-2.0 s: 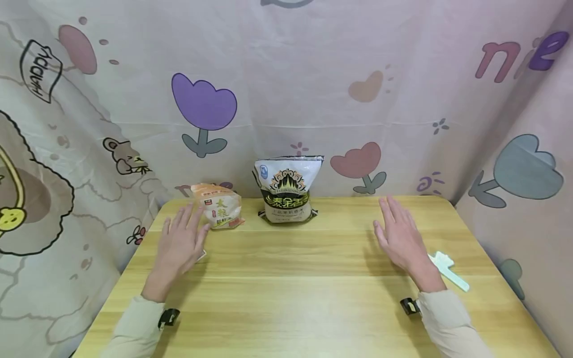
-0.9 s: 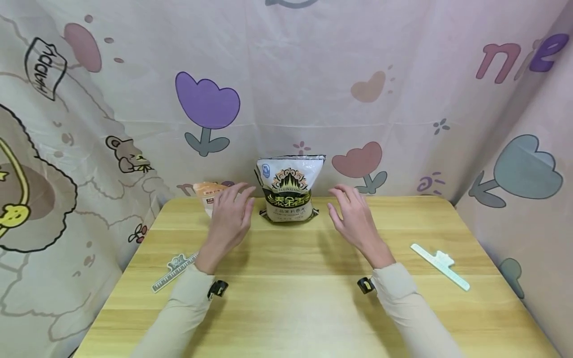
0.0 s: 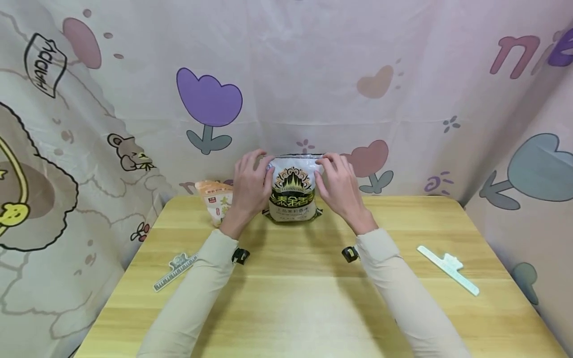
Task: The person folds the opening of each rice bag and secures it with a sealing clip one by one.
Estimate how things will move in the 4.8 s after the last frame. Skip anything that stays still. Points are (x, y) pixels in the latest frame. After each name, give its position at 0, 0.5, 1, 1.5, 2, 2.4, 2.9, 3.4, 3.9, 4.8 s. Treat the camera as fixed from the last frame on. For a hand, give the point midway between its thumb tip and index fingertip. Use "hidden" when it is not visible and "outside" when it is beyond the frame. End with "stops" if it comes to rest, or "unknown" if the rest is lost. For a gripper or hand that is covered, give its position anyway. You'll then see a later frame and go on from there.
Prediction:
large white and black rice bag: (292, 189) (293, 188) (294, 188) (294, 189) (294, 192) (296, 199) (298, 207) (304, 212) (305, 217) (314, 233)
left hand: (268, 162) (281, 154) (283, 155) (284, 157) (284, 163) (285, 172) (289, 189) (294, 198) (296, 202) (305, 212)
right hand: (311, 167) (302, 158) (297, 155) (298, 156) (299, 163) (301, 174) (303, 192) (309, 200) (311, 205) (323, 215)

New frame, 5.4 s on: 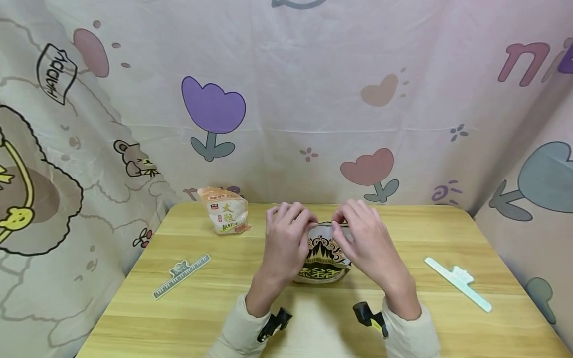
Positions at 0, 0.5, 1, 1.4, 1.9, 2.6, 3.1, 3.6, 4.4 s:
large white and black rice bag: (321, 254) (320, 254) (315, 255) (309, 257) (304, 259) (309, 256) (312, 255) (310, 260) (307, 261)
left hand: (312, 223) (313, 221) (299, 224) (287, 231) (284, 233) (281, 232) (285, 227) (292, 231) (291, 232)
right hand: (331, 225) (332, 224) (332, 224) (309, 228) (295, 230) (303, 224) (318, 216) (300, 230) (295, 232)

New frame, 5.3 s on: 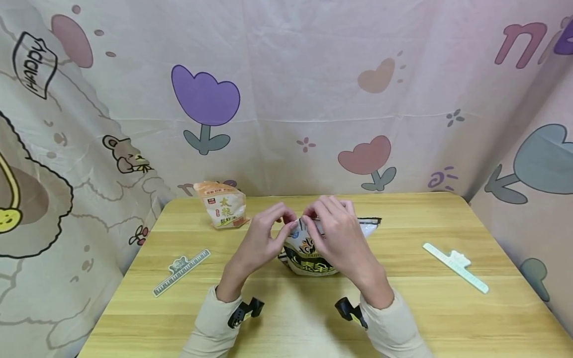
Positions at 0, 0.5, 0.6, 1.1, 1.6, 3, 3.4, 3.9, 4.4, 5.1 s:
left hand: (291, 226) (288, 227) (286, 228) (279, 231) (275, 232) (295, 224) (292, 223) (284, 230) (280, 233) (276, 235)

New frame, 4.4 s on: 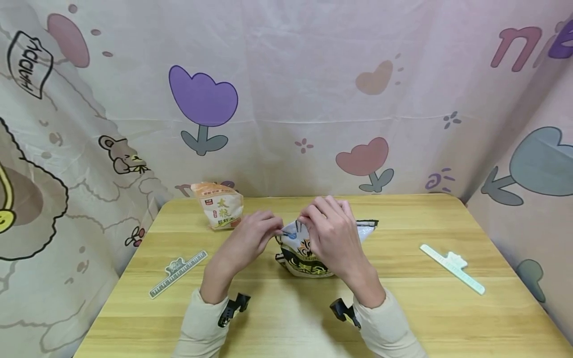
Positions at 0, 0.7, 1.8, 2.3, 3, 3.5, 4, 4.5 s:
gray sealing clip: (177, 271) (177, 271) (177, 271) (177, 271) (180, 269) (182, 268) (188, 260) (193, 253)
left hand: (277, 234) (274, 236) (195, 239) (185, 249) unknown

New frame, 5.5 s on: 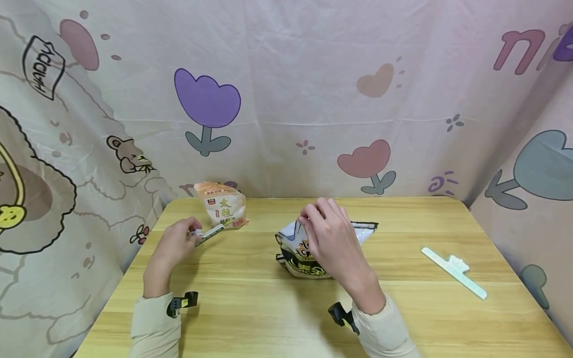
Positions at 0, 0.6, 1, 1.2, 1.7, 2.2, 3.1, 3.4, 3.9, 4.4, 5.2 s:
gray sealing clip: (202, 237) (208, 231) (211, 226) (213, 224) (219, 220) (222, 220) (238, 222) (247, 223) (261, 224) (270, 225) (279, 227)
left hand: (192, 234) (197, 229) (200, 224) (203, 222) (208, 218) (211, 218) (232, 222) (239, 223) (251, 224) (256, 221) (265, 224)
right hand: (296, 220) (296, 221) (296, 221) (296, 221) (296, 221) (296, 220) (295, 221) (296, 221) (295, 221) (296, 221) (307, 224)

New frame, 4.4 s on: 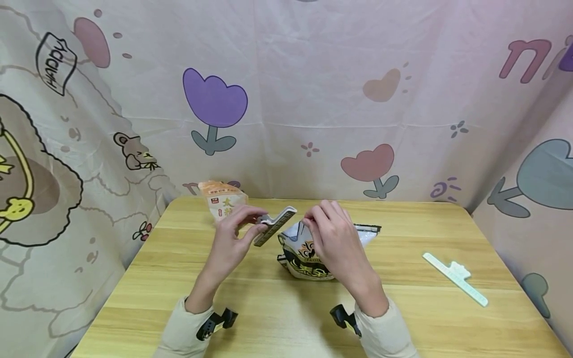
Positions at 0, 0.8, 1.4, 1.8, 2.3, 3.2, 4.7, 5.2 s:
large white and black rice bag: (311, 255) (314, 252) (316, 251) (318, 251) (318, 252) (317, 252) (318, 251) (323, 252)
gray sealing clip: (274, 225) (283, 227) (279, 223) (288, 225) (296, 227) (297, 226) (299, 226) (317, 224)
left hand: (260, 221) (269, 224) (264, 219) (273, 218) (283, 220) (285, 221) (292, 220) (321, 223)
right hand: (300, 222) (310, 225) (316, 227) (316, 227) (323, 227) (321, 226) (328, 226) (339, 227)

